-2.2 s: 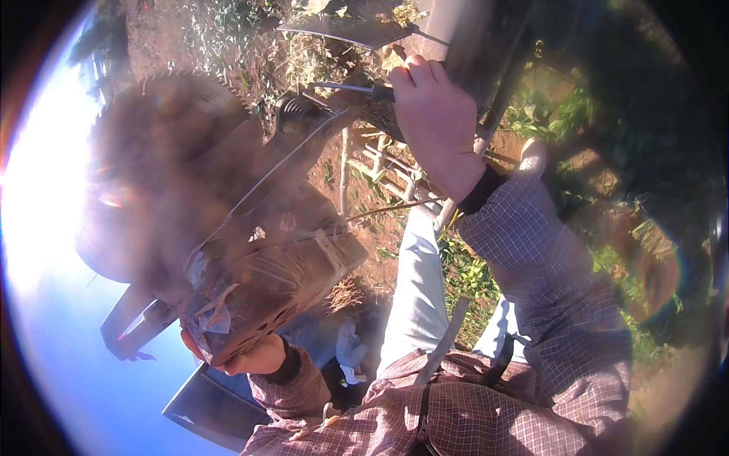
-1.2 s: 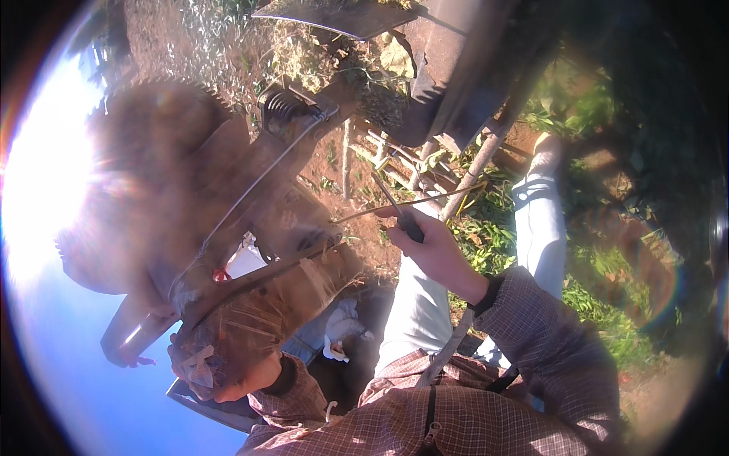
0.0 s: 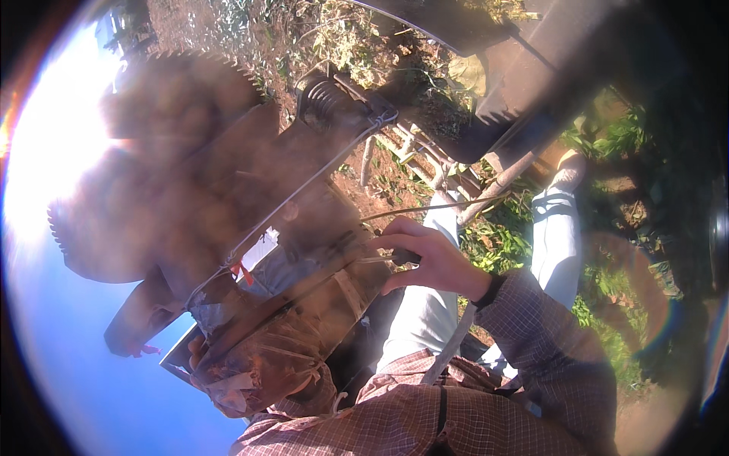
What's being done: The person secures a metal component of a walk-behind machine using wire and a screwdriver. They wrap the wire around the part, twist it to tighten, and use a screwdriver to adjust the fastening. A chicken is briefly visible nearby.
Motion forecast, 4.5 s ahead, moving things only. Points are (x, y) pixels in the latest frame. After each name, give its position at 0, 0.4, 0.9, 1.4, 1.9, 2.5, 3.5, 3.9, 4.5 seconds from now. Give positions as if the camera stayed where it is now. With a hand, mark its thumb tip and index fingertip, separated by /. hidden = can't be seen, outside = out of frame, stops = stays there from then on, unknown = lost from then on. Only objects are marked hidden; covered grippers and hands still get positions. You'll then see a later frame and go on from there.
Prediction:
green-handled screwdriver: (396, 256) (395, 256) (430, 249) (530, 282) (533, 373) outside hidden hidden hidden
small cylindrical metal part: hidden hidden hidden hidden (478, 305) outside hidden hidden outside
left hand: (210, 396)/(187, 356) (211, 384)/(195, 354) (248, 391)/(199, 344) (271, 366)/(228, 303) (300, 322)/(228, 308) (277, 434)/(213, 418) unknown
right hand: (387, 296)/(370, 248) (386, 292)/(371, 243) (411, 262)/(404, 239) (484, 270)/(495, 233) (483, 323)/(496, 273) outside unknown

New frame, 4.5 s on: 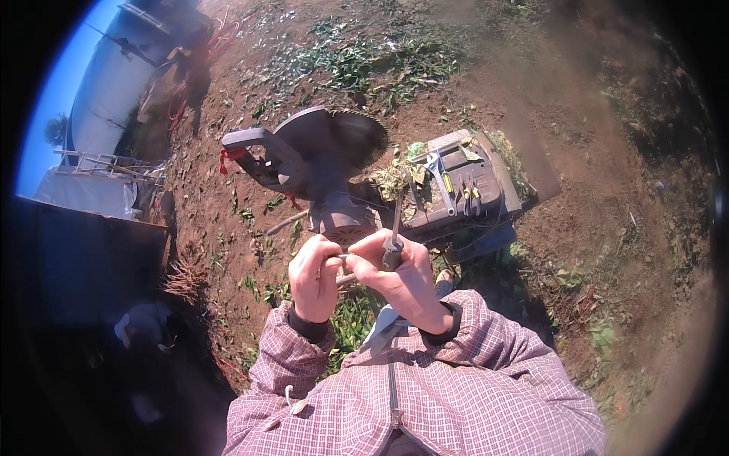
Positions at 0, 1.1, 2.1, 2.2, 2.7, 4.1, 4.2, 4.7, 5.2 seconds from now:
green-handled screwdriver: (394, 241) (434, 205) (426, 197) stops
small cylindrical metal part: (343, 258) (264, 167) (325, 179) (329, 173) (386, 183) (456, 216) (444, 225) hidden hidden
small dark screw cap: hidden hidden hidden hidden (452, 236) (487, 223) (476, 226) (463, 241) (442, 235)
left hand: (340, 253)/(336, 253) (267, 169)/(258, 165) (332, 180)/(317, 177) (336, 175)/(321, 172) (386, 190)/(382, 180) (451, 219)/(443, 210) (445, 228)/(439, 222) (430, 197)/(432, 194) (440, 237)/(443, 234)
right hand: (350, 262)/(352, 253) (435, 221)/(431, 210) (427, 216)/(425, 209) (431, 218)/(429, 211) (450, 237)/(453, 236) (487, 226)/(486, 218) (481, 229)/(480, 222) (466, 244)/(467, 239) (444, 238)/(443, 232)

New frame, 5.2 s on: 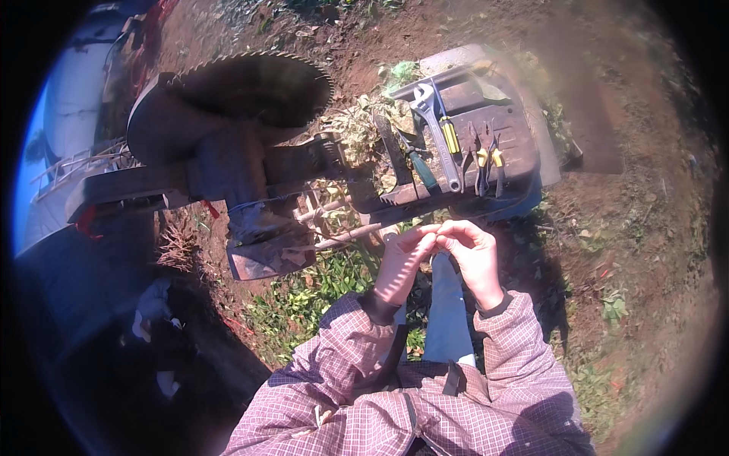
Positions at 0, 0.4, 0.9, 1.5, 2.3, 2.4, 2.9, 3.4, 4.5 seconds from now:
small dark screw cap: (437, 236) (407, 274) (309, 318) (251, 255) (242, 261) (247, 263) (346, 272) (350, 282) hidden
left hand: (433, 240)/(440, 230) (398, 275)/(406, 266) (312, 311)/(303, 311) (259, 253)/(242, 257) (253, 261)/(232, 263) (256, 265)/(235, 265) (346, 275)/(340, 266) (342, 284)/(348, 277) (426, 304)/(432, 296)
right hand: (440, 240)/(439, 231) (414, 276)/(408, 268) (305, 273)/(305, 218) (295, 274)/(287, 230) (293, 274)/(288, 235) (294, 274)/(289, 234) (299, 272)/(290, 230) (354, 270)/(350, 252) (425, 154)/(425, 146)

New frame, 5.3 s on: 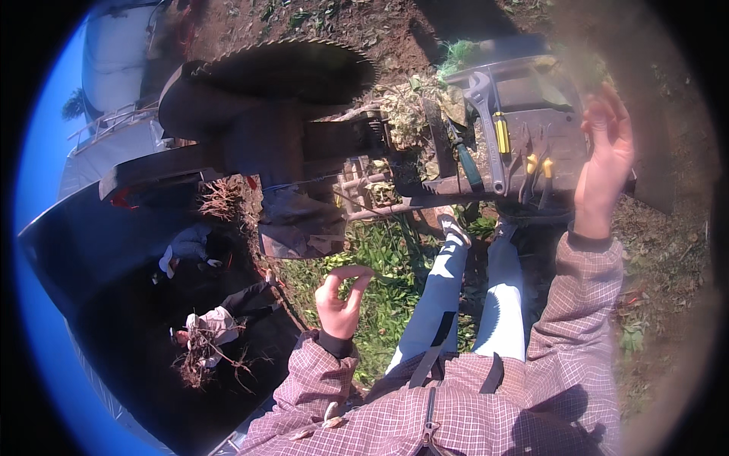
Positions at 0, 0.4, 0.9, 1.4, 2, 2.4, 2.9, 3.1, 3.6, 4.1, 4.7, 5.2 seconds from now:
small dark screw cap: hidden hidden hidden hidden hidden (352, 270) (350, 267) (347, 277) (339, 251) (344, 247) (339, 237) (343, 228)
left hand: (367, 279)/(363, 270) (356, 267)/(356, 259) (353, 260)/(353, 257) (351, 266)/(352, 264) (354, 270)/(352, 267) (356, 272)/(349, 269) (355, 271)/(344, 268) (349, 277)/(340, 275) (335, 246)/(334, 251) (340, 249)/(333, 252) (340, 254)/(327, 239) (321, 261)/(323, 219)
right hand: (594, 103)/(602, 85) (557, 128)/(558, 112) (477, 153)/(478, 135) (457, 151)/(456, 143) (354, 247)/(349, 205) (332, 253)/(325, 213) (331, 255)/(324, 217) (330, 253)/(325, 215) (350, 247)/(347, 219) (364, 254)/(358, 243) (354, 250)/(356, 235) (350, 233)/(346, 224)

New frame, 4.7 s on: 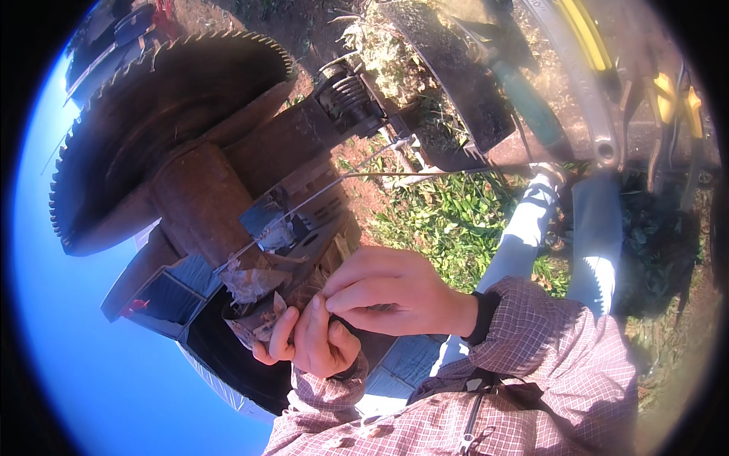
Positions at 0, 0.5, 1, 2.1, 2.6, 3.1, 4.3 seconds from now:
green-handled screwdriver: (514, 83) (514, 83) (514, 83) (514, 83) (514, 83) (514, 83) (409, 258)
small dark screw cap: (323, 300) (346, 263) (333, 269) (320, 272) (325, 267) hidden hidden
left hand: (334, 321)/(317, 297) (327, 315)/(294, 281) (312, 310)/(298, 273) unknown
right hand: (346, 318)/(337, 306) (358, 267)/(350, 255) (345, 272)/(335, 262) (333, 278)/(330, 265) (334, 270)/(328, 260) (343, 261)/(334, 251) (431, 275)/(422, 242)

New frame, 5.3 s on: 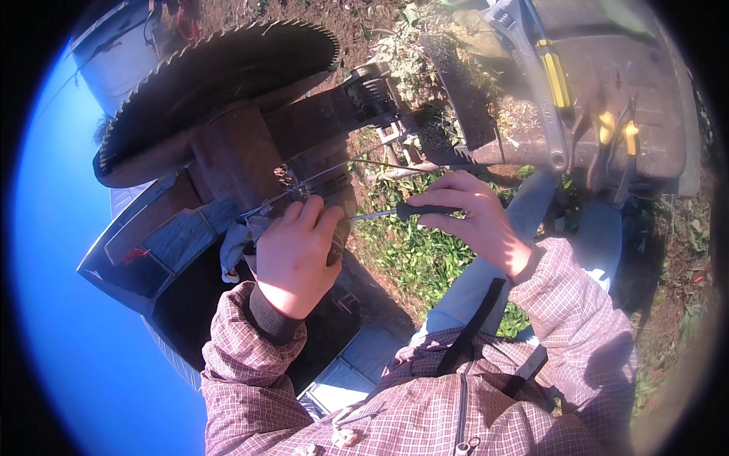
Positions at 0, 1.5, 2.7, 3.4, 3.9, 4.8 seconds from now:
right hand: (424, 223)/(415, 200) (419, 230)/(413, 207) (407, 208)/(409, 206) (411, 214)/(405, 200) (408, 221)/(398, 203) (401, 210)/(403, 217)

